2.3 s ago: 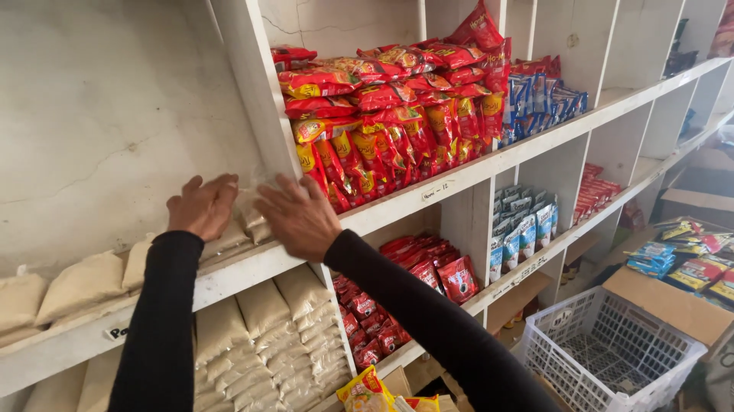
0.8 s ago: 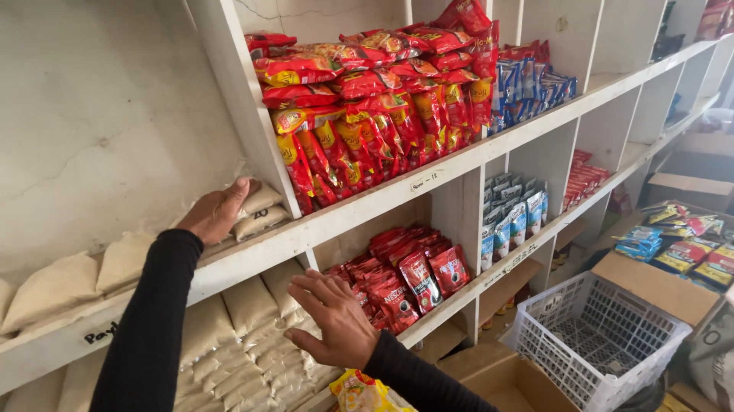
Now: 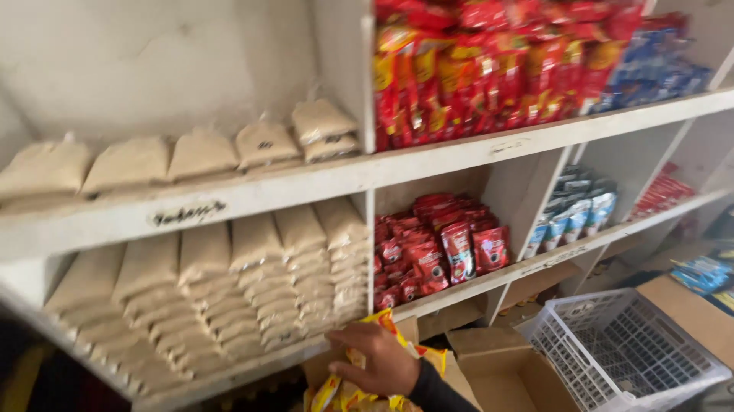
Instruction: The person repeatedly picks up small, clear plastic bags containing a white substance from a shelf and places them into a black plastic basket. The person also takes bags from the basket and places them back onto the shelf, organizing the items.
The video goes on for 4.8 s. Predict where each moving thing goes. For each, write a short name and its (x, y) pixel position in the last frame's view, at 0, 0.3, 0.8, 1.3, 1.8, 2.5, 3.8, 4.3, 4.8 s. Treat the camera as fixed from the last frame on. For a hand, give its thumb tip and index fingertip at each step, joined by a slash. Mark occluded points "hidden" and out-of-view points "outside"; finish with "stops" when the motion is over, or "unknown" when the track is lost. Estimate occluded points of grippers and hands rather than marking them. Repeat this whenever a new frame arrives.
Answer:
right hand: (332, 368)/(328, 334) outside outside outside outside outside outside outside outside/(199, 409)

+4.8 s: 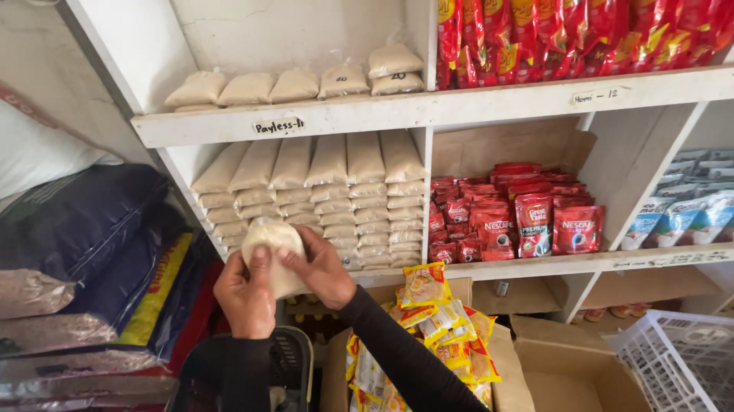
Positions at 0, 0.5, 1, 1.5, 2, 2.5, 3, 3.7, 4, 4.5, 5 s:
small clear bag of white sugar: (275, 255) (290, 212) (319, 139) (333, 72) (352, 64) (364, 63) (366, 66) hidden hidden hidden hidden
left hand: (265, 250)/(268, 246) (273, 200)/(276, 192) (304, 105)/(313, 109) (333, 39)/(320, 60) (352, 29)/(329, 39) (360, 39)/(346, 47) (373, 40)/(358, 60) (300, 184)/(293, 161) (228, 348)/(230, 340) outside outside
right hand: (279, 249)/(275, 236) (301, 233)/(300, 217) (322, 161)/(322, 154) (367, 90)/(378, 68) (371, 102)/(375, 74) (371, 103)/(372, 79) (375, 91)/(391, 58) (373, 127)/(390, 86) (282, 311)/(275, 278) outside outside

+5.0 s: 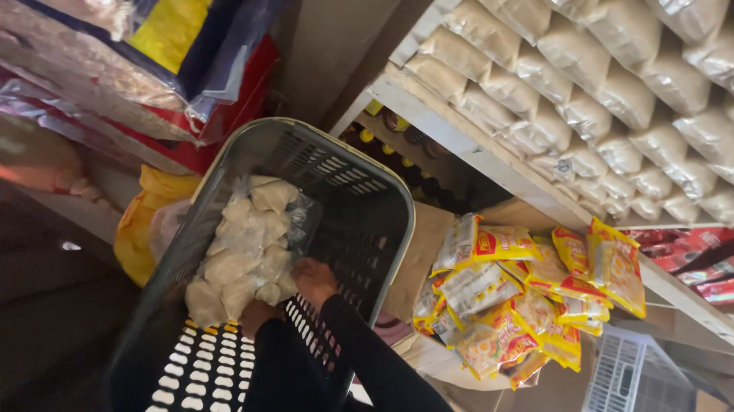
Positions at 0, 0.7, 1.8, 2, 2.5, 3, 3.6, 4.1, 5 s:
small clear bag of white sugar: (275, 280) (272, 289) (397, 331) (473, 356) outside (698, 408) outside outside hidden
left hand: (286, 296)/(270, 299) (258, 278)/(264, 272) (434, 366)/(428, 339) outside/(556, 382) outside outside outside outside unknown
right hand: (294, 270)/(295, 265) (277, 274)/(280, 281) outside/(446, 374) outside outside outside outside outside unknown

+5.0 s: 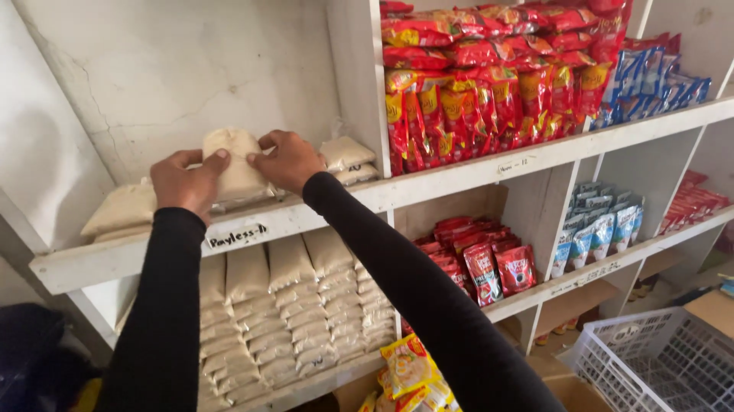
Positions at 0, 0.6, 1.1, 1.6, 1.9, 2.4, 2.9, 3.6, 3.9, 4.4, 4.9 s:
small clear bag of white sugar: (234, 162) (251, 164) (246, 172) (238, 174) stops
left hand: (224, 151)/(212, 155) (238, 156)/(224, 167) (233, 154)/(231, 161) (233, 196)/(233, 168) (234, 198)/(230, 168) (220, 193)/(217, 187) outside outside outside outside outside
right hand: (245, 158)/(258, 145) (261, 157)/(266, 151) (256, 169)/(257, 160) (253, 167)/(245, 147) (226, 152)/(239, 156) (225, 168)/(228, 153) (233, 280)/(228, 269) outside outside outside outside

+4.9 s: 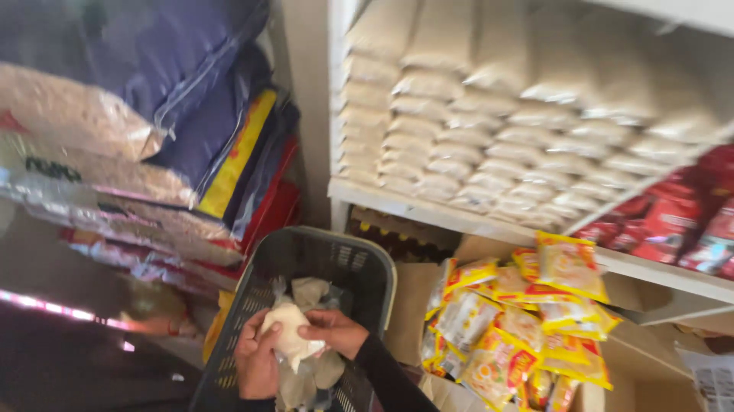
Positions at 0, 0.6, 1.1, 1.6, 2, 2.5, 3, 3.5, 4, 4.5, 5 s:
small clear bag of white sugar: (289, 333) (366, 345) (403, 358) (409, 366) (409, 364) (423, 376) (480, 375) (455, 317) (451, 246) outside outside
left hand: (275, 328)/(268, 310) (352, 338)/(343, 323) (396, 366)/(383, 345) (416, 384)/(395, 347) (419, 391)/(398, 348) (413, 365)/(403, 330) (497, 362)/(462, 285) (457, 270)/(438, 241) (440, 281)/(434, 258) outside outside
right hand: (301, 330)/(292, 328) (407, 372)/(384, 333) (435, 371)/(421, 336) (435, 375)/(427, 338) (430, 366)/(426, 358) (429, 349)/(418, 346) (462, 386)/(445, 328) (489, 343)/(450, 302) (484, 297)/(467, 241) outside outside

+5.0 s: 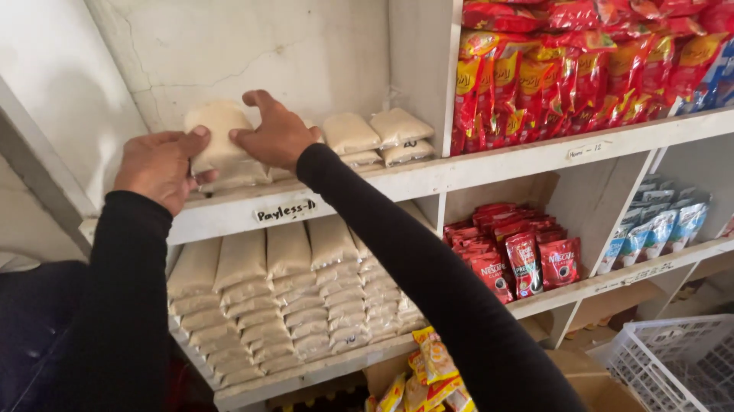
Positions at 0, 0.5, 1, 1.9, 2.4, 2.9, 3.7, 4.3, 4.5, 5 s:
small clear bag of white sugar: (220, 135) (229, 154) (235, 157) hidden hidden hidden hidden hidden hidden hidden
left hand: (203, 127)/(208, 136) (209, 136)/(207, 162) (226, 127)/(220, 136) (189, 336)/(188, 316) outside outside outside outside outside outside
right hand: (232, 136)/(249, 96) (258, 151)/(251, 143) (273, 178)/(267, 127) (235, 378)/(204, 346) outside outside outside outside outside outside

